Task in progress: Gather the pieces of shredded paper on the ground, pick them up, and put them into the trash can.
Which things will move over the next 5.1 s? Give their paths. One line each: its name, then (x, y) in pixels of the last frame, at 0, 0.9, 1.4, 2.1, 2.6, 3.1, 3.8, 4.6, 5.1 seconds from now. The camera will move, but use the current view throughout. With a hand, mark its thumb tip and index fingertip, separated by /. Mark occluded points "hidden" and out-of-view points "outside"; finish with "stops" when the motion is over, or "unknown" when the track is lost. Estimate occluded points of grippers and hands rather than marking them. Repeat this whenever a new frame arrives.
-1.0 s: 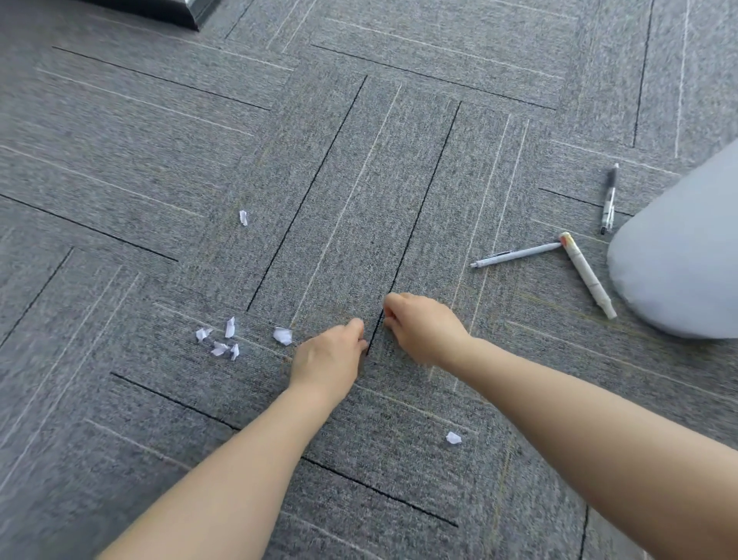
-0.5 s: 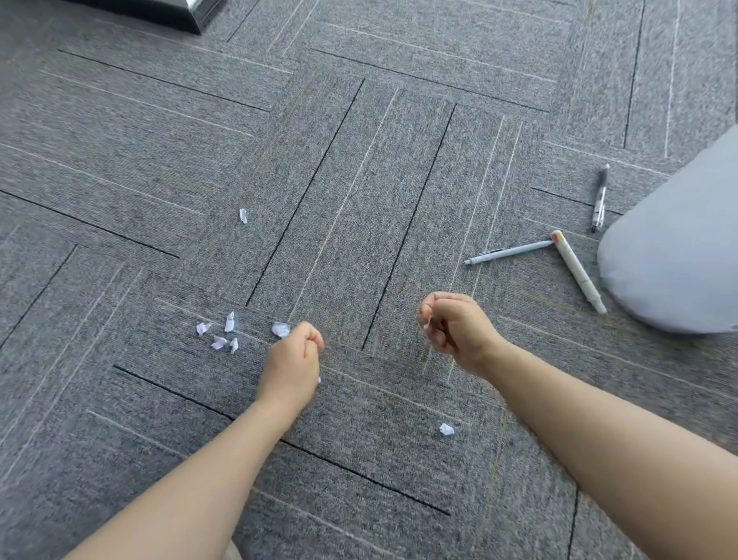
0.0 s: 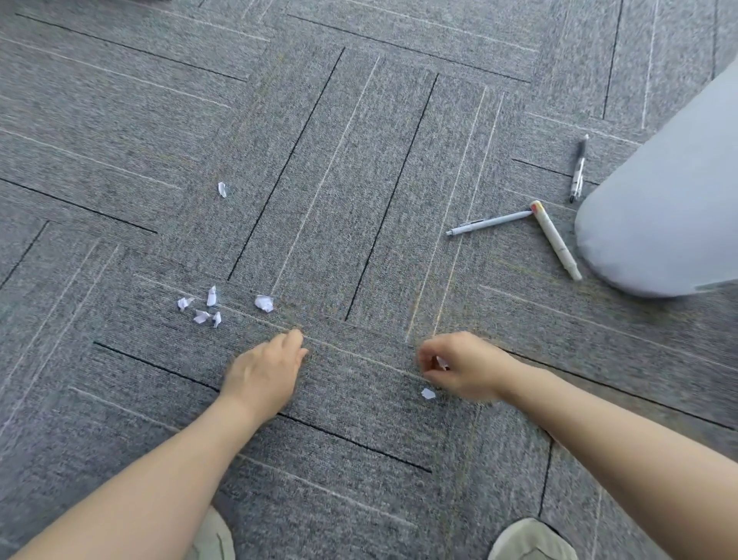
folded white paper scrap: (184, 304) (184, 304) (184, 304) (171, 326) (160, 343) (172, 329) hidden hidden hidden
small white paper scrap: (217, 319) (217, 319) (217, 319) (217, 319) (215, 316) (272, 299) hidden hidden hidden
left hand: (301, 348)/(291, 356) (302, 366)/(279, 364) (183, 318)/(183, 334) (162, 295)/(165, 308) (161, 328)/(147, 330) (177, 300)/(174, 311) (200, 302)/(199, 317) (213, 270)/(212, 270) (358, 298)/(344, 307)
right hand: (428, 371)/(428, 373) (309, 301)/(306, 306) (261, 289)/(267, 299) (213, 287)/(217, 293) (210, 321)/(216, 310) (268, 275)/(264, 283) (257, 227)/(250, 230) (272, 214)/(269, 210) (412, 361)/(418, 348)

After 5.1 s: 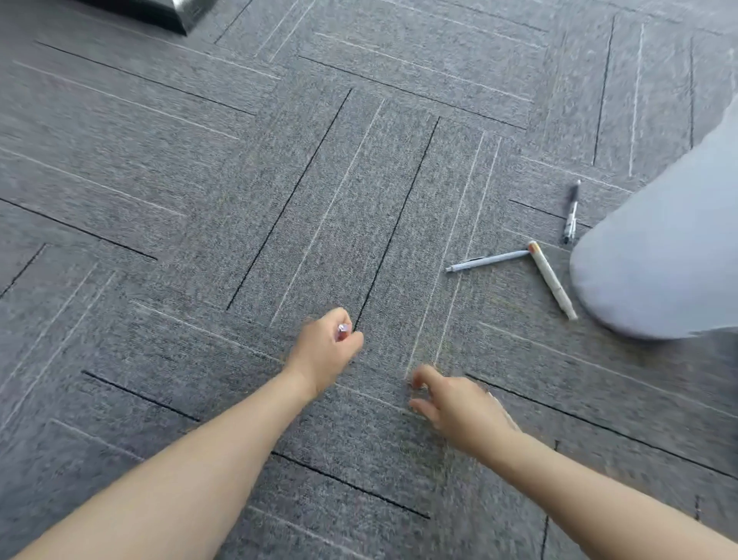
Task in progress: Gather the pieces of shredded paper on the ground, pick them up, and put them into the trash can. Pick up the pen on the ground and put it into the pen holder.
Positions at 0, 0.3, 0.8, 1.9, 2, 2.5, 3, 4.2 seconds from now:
light blue pen: (488, 261) (488, 261) hidden (506, 264) (508, 221) (581, 191) (505, 128) hidden
white marker with orange label: (552, 281) (552, 281) (552, 281) (552, 281) (552, 281) (546, 294) (550, 255) hidden
black and clear pen: (572, 212) (572, 212) (572, 212) (572, 212) (572, 212) (572, 212) (510, 133) hidden
pale pink pen: (505, 416) (505, 416) (505, 416) (512, 380) (546, 317) (542, 286) (555, 243) hidden
left hand: (359, 333)/(345, 342) (375, 326)/(367, 353) outside (488, 268)/(484, 258) (489, 243)/(488, 237) (581, 213)/(561, 203) (507, 148)/(498, 152) unknown
right hand: (411, 399)/(417, 385) (413, 395)/(424, 398) outside (523, 393)/(529, 389) (552, 334)/(557, 329) (547, 310)/(556, 303) (553, 256)/(568, 260) unknown

